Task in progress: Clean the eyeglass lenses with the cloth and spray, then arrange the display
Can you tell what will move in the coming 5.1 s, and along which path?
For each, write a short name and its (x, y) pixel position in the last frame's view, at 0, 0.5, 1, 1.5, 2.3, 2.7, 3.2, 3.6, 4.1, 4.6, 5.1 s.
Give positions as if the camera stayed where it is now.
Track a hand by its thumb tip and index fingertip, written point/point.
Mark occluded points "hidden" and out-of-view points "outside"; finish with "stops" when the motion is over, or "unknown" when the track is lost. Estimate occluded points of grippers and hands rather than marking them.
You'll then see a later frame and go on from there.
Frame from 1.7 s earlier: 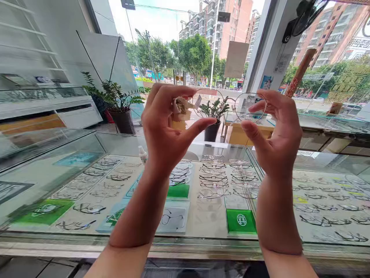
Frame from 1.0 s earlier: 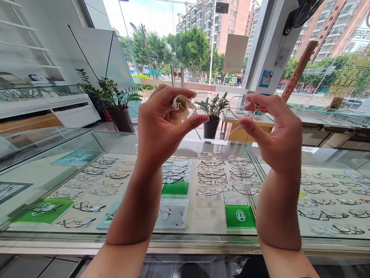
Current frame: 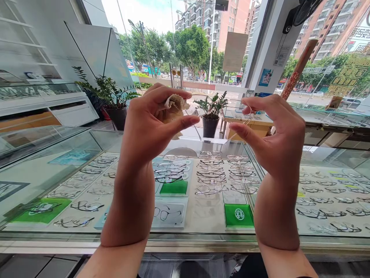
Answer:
thin wire-rimmed eyeglasses: (219, 108) (219, 109) (217, 107) (219, 108) (222, 109) (218, 107) (218, 106) (218, 107) (219, 107) (219, 97) (218, 97)
beige cleaning cloth: (172, 110) (173, 111) (171, 110) (174, 114) (181, 115) (173, 113) (174, 112) (173, 113) (175, 113) (179, 110) (179, 110)
left hand: (204, 123)/(193, 101) (205, 124)/(193, 101) (206, 127)/(189, 102) (214, 128)/(191, 106) (222, 130)/(201, 104) (207, 122)/(194, 101) (207, 123)/(195, 100) (208, 121)/(195, 101) (212, 122)/(195, 98) (209, 111)/(194, 86) (211, 112)/(192, 83)
right hand: (230, 121)/(234, 105) (230, 122)/(236, 105) (233, 122)/(234, 101) (236, 122)/(232, 100) (235, 123)/(232, 104) (232, 123)/(236, 103) (233, 123)/(237, 101) (235, 122)/(237, 100) (236, 122)/(234, 101) (235, 118)/(241, 85) (233, 118)/(241, 85)

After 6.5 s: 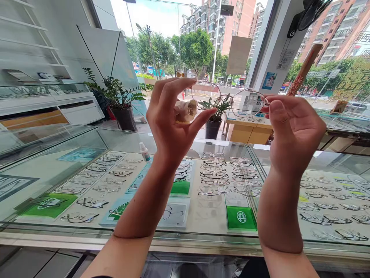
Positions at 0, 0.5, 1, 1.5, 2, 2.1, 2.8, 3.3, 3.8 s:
thin wire-rimmed eyeglasses: (228, 99) (231, 100) (229, 99) (228, 99) (228, 100) (230, 107) (227, 134) (199, 162) (187, 215)
beige cleaning cloth: (185, 111) (189, 113) (189, 112) (190, 113) (190, 114) (196, 117) (197, 129) (162, 182) outside
left hand: (216, 112)/(195, 83) (219, 116)/(201, 84) (217, 111)/(197, 81) (221, 110)/(197, 80) (220, 114)/(198, 85) (225, 118)/(206, 90) (226, 145)/(210, 117) (192, 176)/(178, 168) (185, 228)/(184, 227)
right hand: (271, 104)/(267, 102) (275, 108)/(267, 100) (269, 106)/(265, 98) (261, 105)/(257, 101) (263, 106)/(259, 101) (260, 106)/(255, 102) (229, 132)/(230, 139) (204, 169)/(206, 173) (187, 221)/(182, 218)

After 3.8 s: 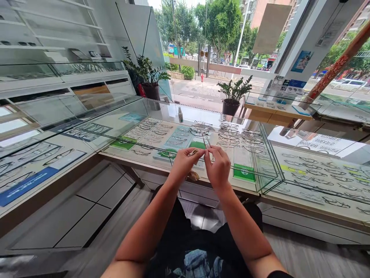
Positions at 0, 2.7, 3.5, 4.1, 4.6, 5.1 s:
beige cleaning cloth: (193, 175) hidden (188, 116) (185, 125) stops
black-framed eyeglasses: hidden (204, 138) (194, 111) (195, 117) stops
left hand: (207, 150)/(204, 155) (197, 138)/(199, 141) (195, 113)/(193, 116) (194, 116)/(192, 121) stops
right hand: (207, 151)/(203, 152) (174, 202)/(173, 204) (193, 116)/(201, 128) (194, 122)/(196, 125) (194, 118)/(197, 124) (193, 119)/(196, 125)

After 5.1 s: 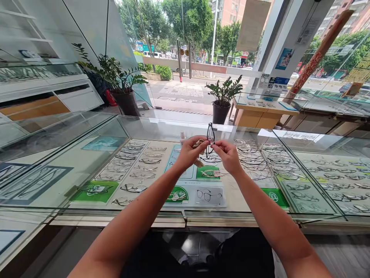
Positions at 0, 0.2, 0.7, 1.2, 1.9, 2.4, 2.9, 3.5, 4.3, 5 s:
beige cleaning cloth: (198, 157) (198, 157) (197, 156) (196, 157) (199, 158) (200, 158) (197, 155) (197, 155) (196, 149) (169, 147)
black-framed eyeglasses: (210, 141) (211, 141) (210, 139) (211, 140) (214, 142) (216, 142) (205, 139) (207, 137) (217, 138) (219, 141)
left hand: (212, 142)/(209, 144) (212, 141)/(209, 145) (211, 140)/(209, 143) (210, 142)/(209, 145) (215, 144)/(211, 147) (213, 144)/(211, 147) (204, 135)/(202, 137) (207, 137)/(207, 140) (197, 140)/(199, 135) (168, 136)/(163, 134)
right hand: (211, 145)/(212, 150) (211, 145)/(212, 150) (216, 140)/(216, 144) (226, 138)/(229, 132) (216, 143)/(223, 133) (219, 145)/(225, 127) (220, 145)/(220, 143) (213, 146)/(214, 139) (212, 147)/(211, 142) (217, 142)/(214, 143)

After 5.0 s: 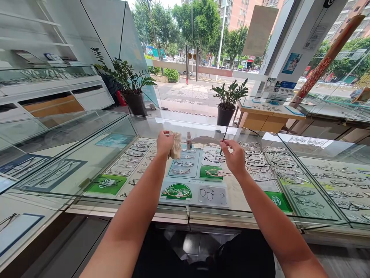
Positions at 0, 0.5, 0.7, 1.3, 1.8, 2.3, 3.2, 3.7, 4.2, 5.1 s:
black-framed eyeglasses: (224, 141) (225, 141) (224, 141) (222, 142) (213, 145) (221, 142) (225, 141) stops
small white spray bottle: (189, 141) (188, 137) (190, 139) (198, 141) (202, 146) (207, 152) (151, 131) (150, 133) stops
left hand: (174, 135)/(170, 134) (196, 139)/(190, 132) (197, 141)/(193, 139) (191, 123)/(197, 146) (208, 135)/(203, 153) (217, 146)/(204, 160) (156, 134)/(153, 128) (158, 138)/(151, 131) (178, 142)/(172, 134) (175, 131)/(174, 134)
right hand: (221, 142)/(219, 143) (223, 142)/(218, 144) (223, 141)/(218, 143) (220, 143)/(214, 147) (215, 148)/(207, 155) (222, 141)/(214, 146) (224, 140)/(217, 144) stops

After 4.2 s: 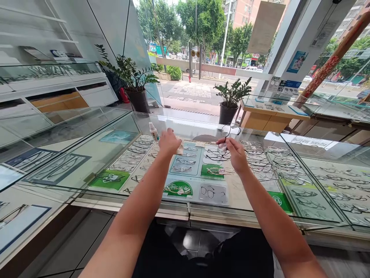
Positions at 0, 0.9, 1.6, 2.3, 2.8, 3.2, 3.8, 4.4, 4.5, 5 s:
beige cleaning cloth: (179, 148) (176, 140) (205, 144) (218, 153) (219, 154) (219, 156) (218, 157) (217, 155) (217, 155) (220, 155)
left hand: (180, 140)/(174, 132) (177, 129)/(176, 132) (205, 127)/(199, 133) (221, 142)/(213, 147) (224, 144)/(215, 140) (225, 145)/(220, 140) (225, 145)/(221, 140) (226, 146)/(221, 154) (226, 147)/(221, 154) (228, 152)/(227, 151)

